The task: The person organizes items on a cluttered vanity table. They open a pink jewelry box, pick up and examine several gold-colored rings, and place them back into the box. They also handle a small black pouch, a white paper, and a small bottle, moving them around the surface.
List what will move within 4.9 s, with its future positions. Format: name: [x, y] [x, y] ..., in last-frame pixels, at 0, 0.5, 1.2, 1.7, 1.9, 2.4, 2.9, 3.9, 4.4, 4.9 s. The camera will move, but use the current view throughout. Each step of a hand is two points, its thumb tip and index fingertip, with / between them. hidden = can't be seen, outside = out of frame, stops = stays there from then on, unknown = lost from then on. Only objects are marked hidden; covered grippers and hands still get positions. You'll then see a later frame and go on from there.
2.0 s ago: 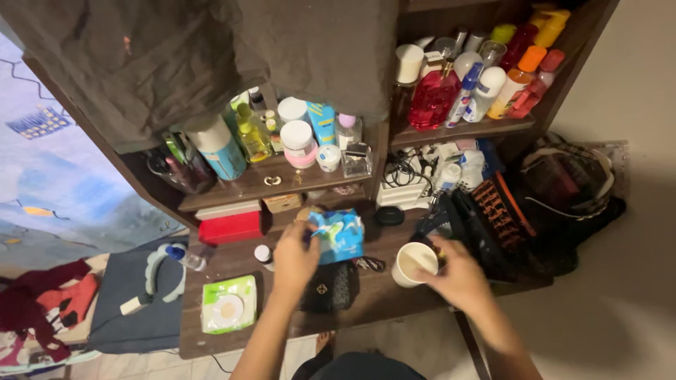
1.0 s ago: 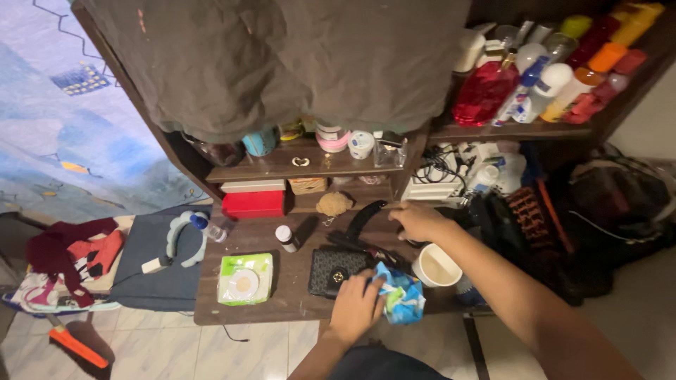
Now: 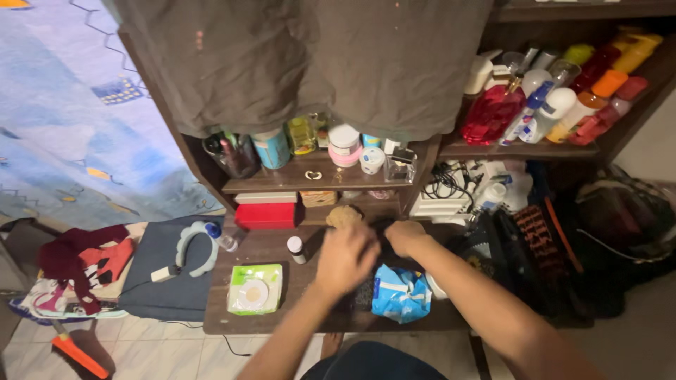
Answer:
dark wooden drawer: hidden hidden hidden hidden hidden [504, 331] [530, 349] outside outside outside
translucent pinkish pouch: hidden hidden hidden hidden hidden hidden hidden outside [520, 371] [515, 368]
left hand: [377, 250]/[371, 238] [314, 180]/[314, 163] [315, 185]/[311, 164] [414, 217]/[413, 210] [445, 251]/[432, 249] [492, 312]/[478, 312] [470, 357]/[458, 356] outside outside outside
right hand: [396, 245]/[391, 241] [388, 230]/[386, 218] [345, 183]/[338, 167] [472, 235]/[471, 227] [595, 323]/[594, 318] [511, 313]/[497, 311] [525, 333]/[518, 340] outside [553, 356]/[551, 358] [524, 360]/[557, 369]

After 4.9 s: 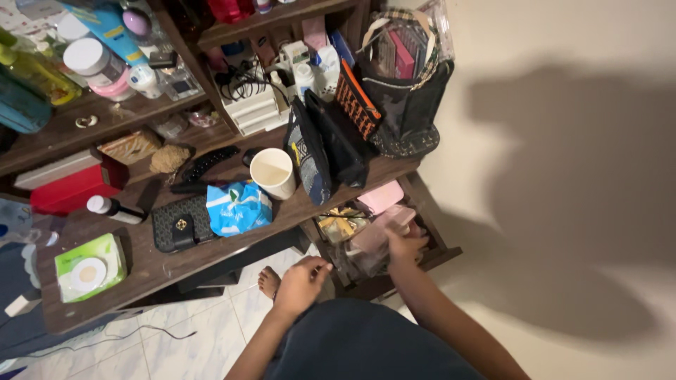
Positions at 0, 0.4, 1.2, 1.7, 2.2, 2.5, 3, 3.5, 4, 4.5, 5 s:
pink jewelry box: [381, 196] [382, 199] [379, 199] [377, 200] [378, 202] [380, 203] [391, 225] [269, 285] [133, 326] outside outside
translucent pinkish pouch: [378, 234] [378, 254] [378, 254] [378, 254] [378, 254] [378, 254] [378, 254] hidden hidden hidden hidden
left hand: [328, 267]/[325, 265] [337, 269]/[334, 266] [302, 265]/[299, 265] [306, 268]/[304, 266] [305, 270]/[302, 269] [311, 269]/[309, 267] [355, 255]/[349, 240] [285, 256]/[267, 210] [187, 287]/[203, 230] [27, 275]/[103, 218] outside/[36, 166]
right hand: [390, 226]/[419, 221] [385, 206]/[397, 192] [369, 211]/[397, 180] [368, 215]/[404, 186] [366, 209]/[406, 186] [371, 207]/[408, 182] [399, 241]/[427, 192] [326, 225]/[304, 227] [222, 249]/[207, 255] [108, 230]/[106, 230] [59, 229]/[57, 226]

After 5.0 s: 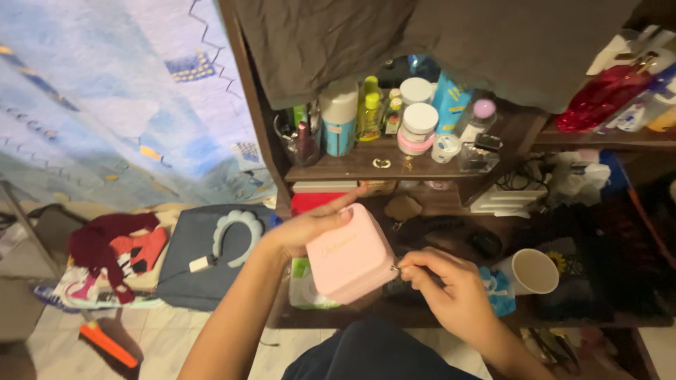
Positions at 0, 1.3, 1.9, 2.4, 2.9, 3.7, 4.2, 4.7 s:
pink jewelry box: [350, 254] [336, 279] [333, 284] [330, 274] stops
pair of small hoop earrings: [381, 163] [381, 163] [381, 163] [381, 163] [381, 163] [380, 167] [379, 163] [371, 200]
left hand: [349, 211]/[364, 191] [347, 323]/[309, 251] [320, 317]/[322, 260] [306, 239]/[307, 237] [307, 232]/[309, 228] [306, 238]/[310, 234] stops
right hand: [409, 271]/[405, 266] [347, 292]/[347, 266] [337, 318]/[349, 266] [343, 320]/[351, 268] [341, 313]/[347, 275] [383, 178]/[380, 166] [382, 168]/[375, 161] [372, 196]/[365, 194]

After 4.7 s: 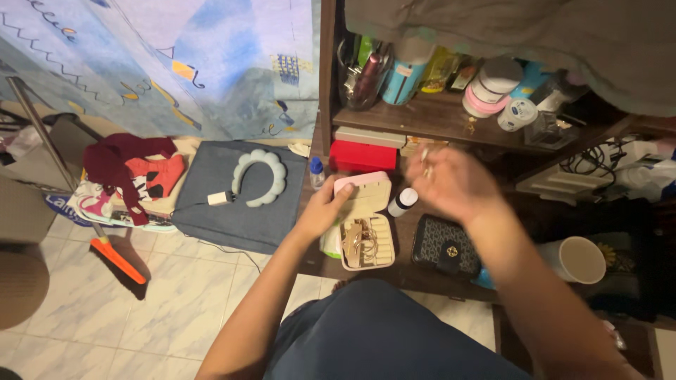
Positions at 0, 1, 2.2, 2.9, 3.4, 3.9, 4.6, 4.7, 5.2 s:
brown card with gold jewelry: [354, 242] hidden [380, 243] [377, 234] stops
left hand: [350, 187]/[351, 184] [350, 191]/[348, 189] [349, 193]/[349, 189] [348, 196]/[345, 189] [342, 226]/[334, 207] [351, 252]/[351, 244] [349, 239]/[346, 230] [351, 242]/[351, 230] [355, 235]/[354, 227]
right hand: [433, 154]/[426, 150] [355, 253]/[356, 246] [389, 237]/[390, 241] [391, 238]/[400, 230] [370, 195]/[365, 176] [368, 196]/[365, 179] [368, 196]/[367, 180] stops

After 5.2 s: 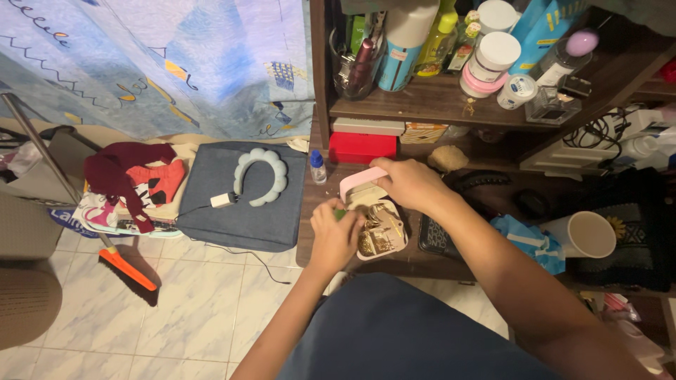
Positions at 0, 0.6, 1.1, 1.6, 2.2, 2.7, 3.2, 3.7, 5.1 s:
brown card with gold jewelry: [388, 223] [388, 223] [388, 223] [387, 222] [370, 213] [366, 209] [366, 215] stops
left hand: [361, 224]/[359, 216] [347, 221]/[346, 213] [348, 206]/[356, 191] [350, 209]/[357, 188] [355, 215]/[359, 206] [351, 214]/[356, 197] [356, 218]/[354, 207] [360, 220]/[351, 224] [356, 214]/[358, 203]
right hand: [377, 182]/[373, 165] [376, 182]/[372, 168] [408, 214]/[403, 217] [393, 225]/[398, 223] [370, 227]/[380, 225] [367, 220]/[370, 218] [375, 211]/[375, 204] [377, 224]/[376, 210] [381, 226]/[378, 216]

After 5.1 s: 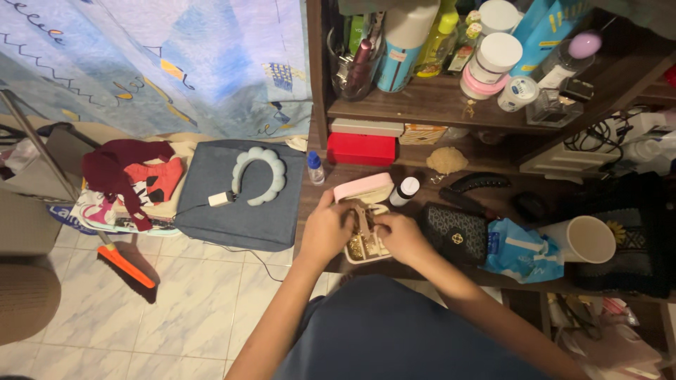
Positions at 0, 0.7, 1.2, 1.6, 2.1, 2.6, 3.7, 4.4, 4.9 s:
pink jewelry box: [364, 218] [364, 222] [365, 222] [369, 222] [370, 226] [371, 232] [402, 233] [483, 223] [587, 227]
left hand: [353, 215]/[355, 204] [350, 226]/[357, 202] [355, 214]/[356, 200] [363, 227]/[358, 200] [364, 235]/[363, 202] [368, 237]/[356, 223] [359, 200]/[372, 195] [433, 206]/[439, 195] [541, 269]/[558, 255]
right hand: [379, 227]/[376, 217] [372, 226]/[374, 225] [376, 235]/[364, 243] [383, 230]/[389, 231] [387, 229]/[397, 236] [392, 237]/[397, 228] [423, 229]/[399, 219] [506, 222]/[480, 216] [604, 228]/[576, 226]

